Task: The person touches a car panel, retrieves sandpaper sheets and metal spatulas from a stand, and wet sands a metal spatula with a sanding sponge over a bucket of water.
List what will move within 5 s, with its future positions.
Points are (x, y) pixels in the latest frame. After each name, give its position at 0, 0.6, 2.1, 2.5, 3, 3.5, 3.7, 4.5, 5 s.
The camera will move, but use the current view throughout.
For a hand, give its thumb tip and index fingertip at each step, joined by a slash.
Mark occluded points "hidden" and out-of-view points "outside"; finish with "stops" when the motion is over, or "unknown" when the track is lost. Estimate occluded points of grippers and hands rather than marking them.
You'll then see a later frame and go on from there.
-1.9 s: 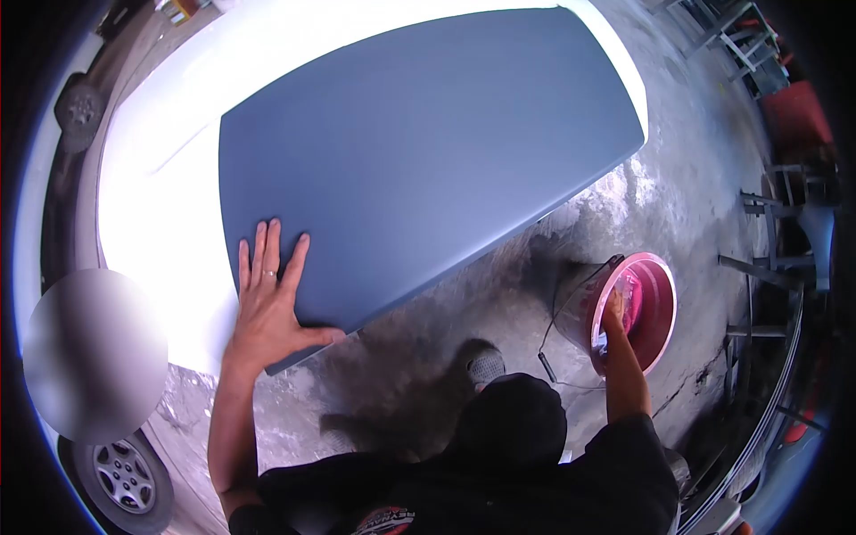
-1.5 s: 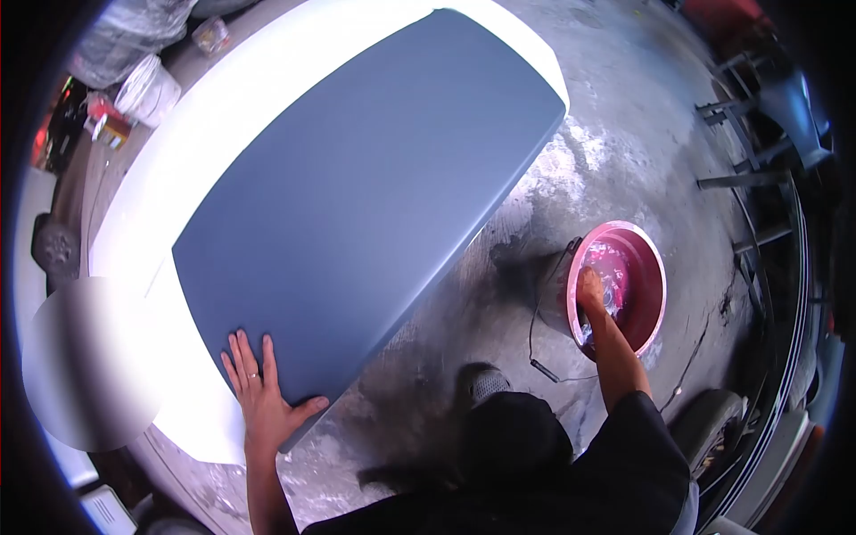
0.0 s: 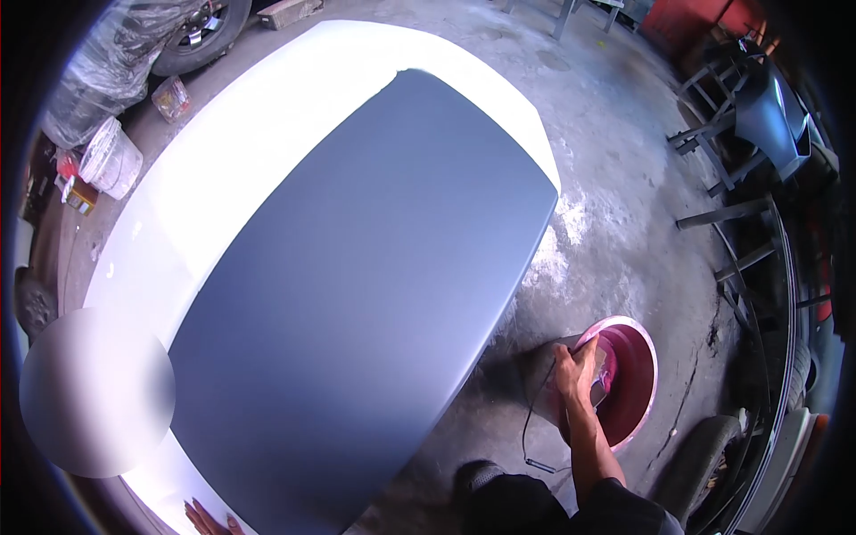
wet dark sandpaper piece: hidden hidden hidden hidden (590, 419) (576, 405) hidden hidden hidden
left hand: (226, 513)/(193, 499) (223, 520)/(195, 504) (186, 346)/(174, 341) (195, 365)/(178, 349) (255, 481)/(220, 461) (295, 533)/(254, 514) outside/(274, 523) outside/(366, 532) outside/(370, 534)
right hand: (558, 348)/(597, 333) (558, 347)/(592, 331) (566, 331)/(572, 327) (561, 338)/(578, 325) (619, 358)/(617, 354) (574, 378)/(580, 366) (574, 390)/(574, 376) unknown

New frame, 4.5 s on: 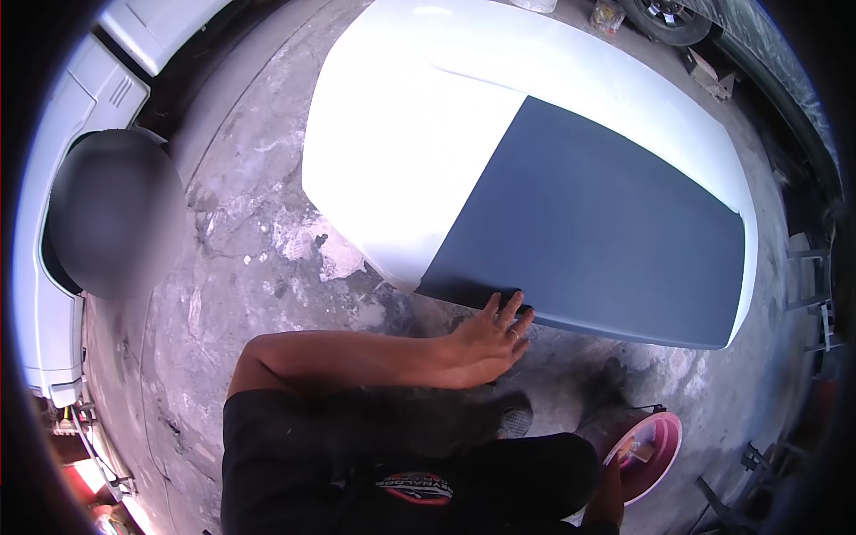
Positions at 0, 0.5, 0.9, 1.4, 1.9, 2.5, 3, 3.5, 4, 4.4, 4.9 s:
left hand: (501, 358)/(526, 334) (503, 359)/(530, 338) (505, 359)/(534, 338) (506, 358)/(536, 335) (496, 370)/(531, 338) (509, 373)/(546, 333) (537, 328)/(572, 286) (514, 320)/(562, 277) (513, 318)/(561, 278) (504, 314)/(555, 298) (512, 300)/(535, 296)

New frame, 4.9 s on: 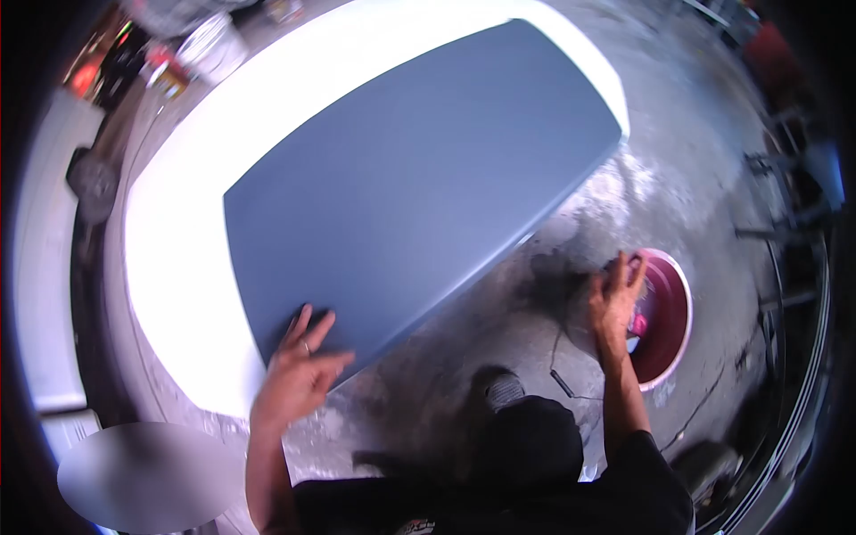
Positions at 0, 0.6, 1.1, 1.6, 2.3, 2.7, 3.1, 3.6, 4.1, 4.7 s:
left hand: (332, 372)/(344, 351) (310, 384)/(260, 320) (238, 357)/(219, 330) (231, 357)/(224, 331) (232, 358)/(220, 334) (232, 359)/(220, 333) (233, 359)/(221, 332) (233, 358)/(221, 331) (237, 359)/(220, 331) (240, 254)/(210, 238)
right hand: (598, 277)/(622, 252) (601, 272)/(619, 249) (606, 272)/(618, 250) (606, 269)/(624, 249) (607, 270)/(618, 253) (608, 269)/(624, 249) (609, 273)/(613, 255) (611, 274)/(616, 257) (616, 271)/(627, 252) (599, 279)/(618, 256)

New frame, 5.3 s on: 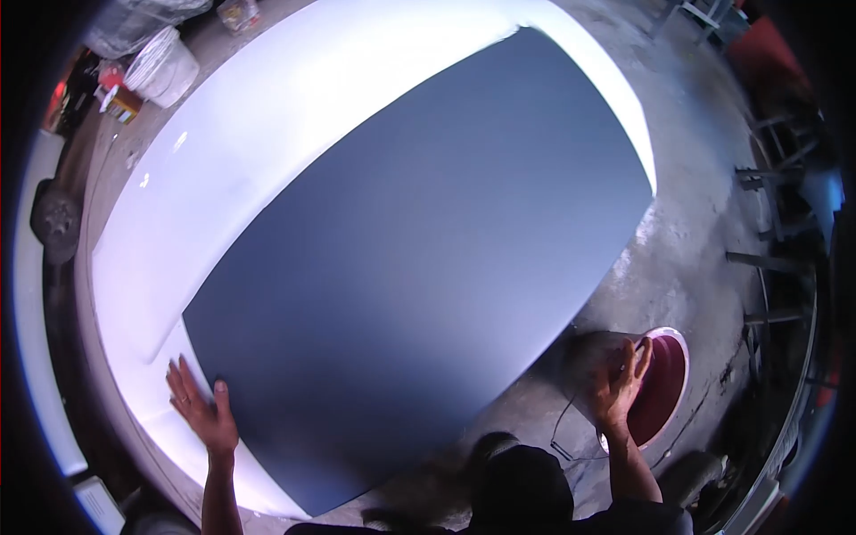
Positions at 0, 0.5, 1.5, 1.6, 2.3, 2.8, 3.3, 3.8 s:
left hand: (216, 383)/(182, 361) (210, 383)/(183, 360) (241, 405)/(213, 369) (317, 466)/(304, 443) unknown
right hand: (609, 370)/(629, 343) (608, 368)/(626, 341) (598, 424)/(629, 388) (597, 505)/(582, 479) unknown

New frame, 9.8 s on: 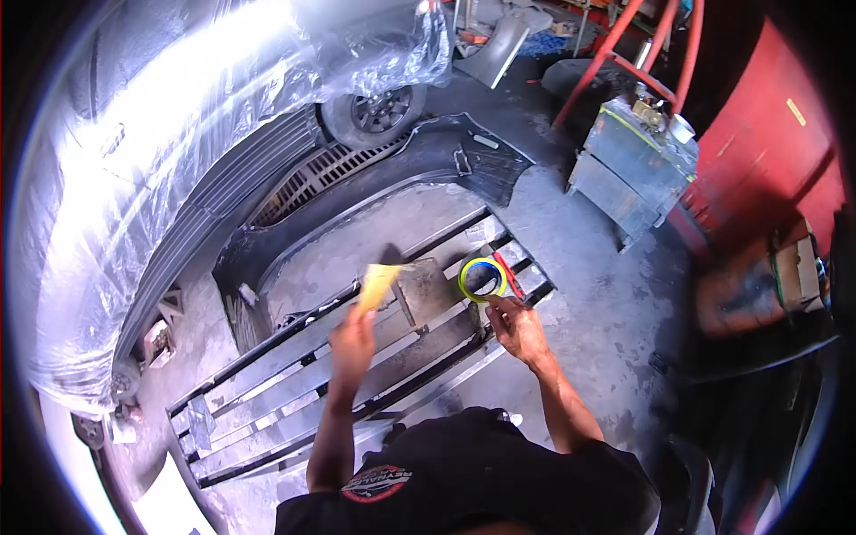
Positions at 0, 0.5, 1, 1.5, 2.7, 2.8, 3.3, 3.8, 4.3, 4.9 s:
large gray sandpaper sheet: (425, 290) (420, 290) (434, 271) (422, 333) (337, 476) (323, 505) outside outside outside outside
small blue-gray sandpaper piece: hidden hidden hidden hidden (292, 495) (287, 526) outside outside outside outside
folded yellow-backed dark sandpaper: (377, 286) (337, 367) (340, 363) (331, 371) (331, 371) (331, 371) hidden hidden hidden hidden
left hand: (370, 314)/(364, 314) (348, 400)/(340, 384) (366, 368)/(346, 349) (395, 349)/(368, 320) (296, 512)/(304, 499) outside/(302, 523) outside outside outside unknown
right hand: (491, 315)/(489, 301) (442, 308)/(428, 292) (462, 272)/(447, 257) (443, 303)/(439, 307) (304, 472)/(303, 467) (288, 503)/(290, 502) outside outside outside outside

